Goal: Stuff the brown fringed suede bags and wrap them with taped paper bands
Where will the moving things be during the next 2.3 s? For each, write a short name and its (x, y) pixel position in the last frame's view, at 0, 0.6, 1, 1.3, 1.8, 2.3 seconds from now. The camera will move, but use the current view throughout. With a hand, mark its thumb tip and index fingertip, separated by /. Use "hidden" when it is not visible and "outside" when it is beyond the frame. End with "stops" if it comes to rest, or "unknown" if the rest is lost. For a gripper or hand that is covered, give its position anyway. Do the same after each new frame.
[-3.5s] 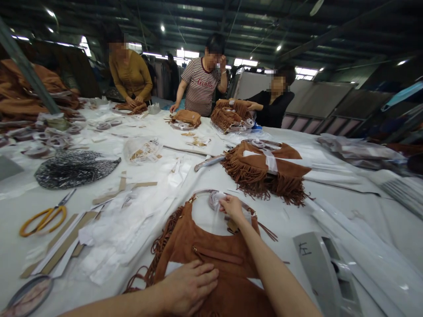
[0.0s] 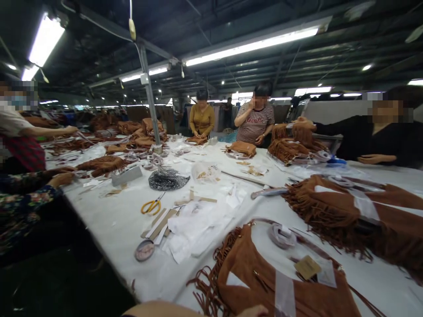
brown fringed suede bag: hidden (283, 310) outside (282, 314) (280, 309) (277, 313)
translucent white paper band: hidden (287, 315) outside (287, 316) (286, 309) (286, 311)

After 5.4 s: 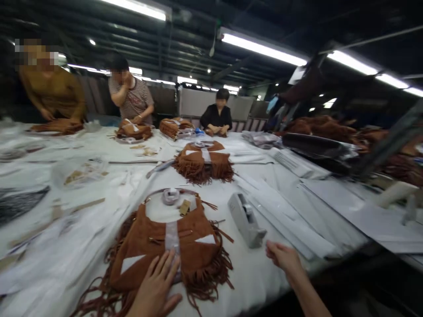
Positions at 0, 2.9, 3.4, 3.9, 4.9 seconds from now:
translucent white paper band: (172, 247) (106, 241) stops
right hand: (268, 242)/(268, 251) (154, 227)/(153, 226) unknown

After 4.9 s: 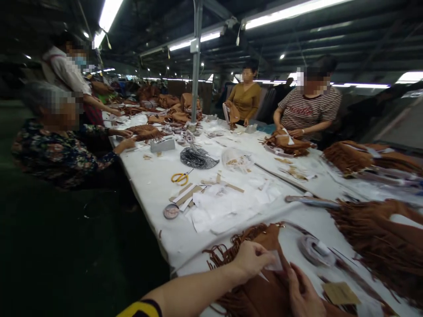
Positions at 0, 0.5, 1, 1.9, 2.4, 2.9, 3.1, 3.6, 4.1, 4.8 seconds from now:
small piece of white tissue paper: (274, 261) (268, 272) (293, 280) (303, 284) (292, 274) (280, 272) (279, 273) (277, 272) (274, 274) (271, 270)
left hand: (271, 255)/(271, 261) (272, 271)/(270, 276) (270, 266)/(278, 269) (276, 277)/(276, 274) (275, 277)/(275, 275) (267, 272)/(273, 259) (270, 274)/(279, 262) (267, 263)/(269, 270) (266, 275)/(278, 264) (268, 269)/(264, 271)
right hand: (288, 268)/(289, 263) (271, 275)/(266, 272) (296, 282)/(294, 279) (309, 280)/(306, 286) (296, 271)/(290, 275) (287, 270)/(278, 277) (284, 272)/(278, 268) (279, 275)/(277, 268) (276, 274)/(273, 275) (276, 273)/(270, 270)

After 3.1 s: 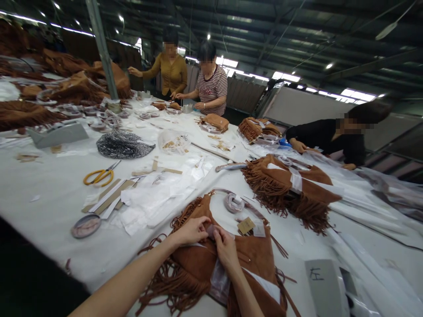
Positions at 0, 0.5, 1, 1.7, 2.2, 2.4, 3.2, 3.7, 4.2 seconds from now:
left hand: (205, 236)/(211, 222) (203, 228)/(205, 232) (202, 238)/(211, 224) (205, 231)/(202, 234) (204, 231)/(201, 235) (204, 232)/(202, 236) (208, 247)/(208, 241) (207, 232)/(207, 236) (207, 231)/(207, 235)
right hand: (214, 229)/(211, 227) (211, 233)/(210, 227) (209, 233)/(208, 235) (209, 233)/(205, 232) (208, 232)/(204, 232) (209, 231)/(206, 231) (207, 233)/(207, 235) (211, 231)/(207, 230) (212, 233)/(214, 225)

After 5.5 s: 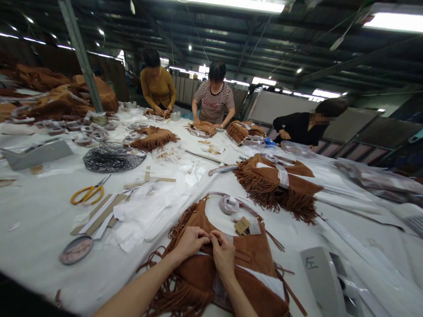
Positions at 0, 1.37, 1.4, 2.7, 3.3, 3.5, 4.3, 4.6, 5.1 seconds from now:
left hand: (209, 238)/(209, 243) (209, 238)/(210, 243) (209, 237)/(209, 243) (207, 243)/(204, 241) (210, 237)/(208, 241) (208, 235)/(207, 234) (207, 237)/(210, 240) stops
right hand: (211, 233)/(209, 232) (212, 233)/(208, 233) (212, 232)/(207, 232) outside outside outside (209, 234)/(207, 240) (208, 234)/(208, 238) (209, 235)/(210, 242)

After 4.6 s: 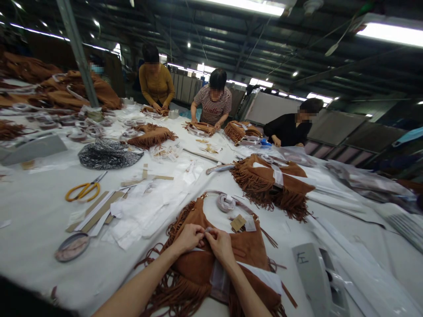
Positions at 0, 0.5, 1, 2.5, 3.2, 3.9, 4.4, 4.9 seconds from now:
right hand: (206, 231)/(205, 235) (207, 232)/(208, 239) (208, 232)/(207, 237) (213, 231)/(209, 227) (206, 232)/(204, 226) (208, 236)/(205, 238) (208, 230)/(205, 231) (210, 229)/(207, 231)

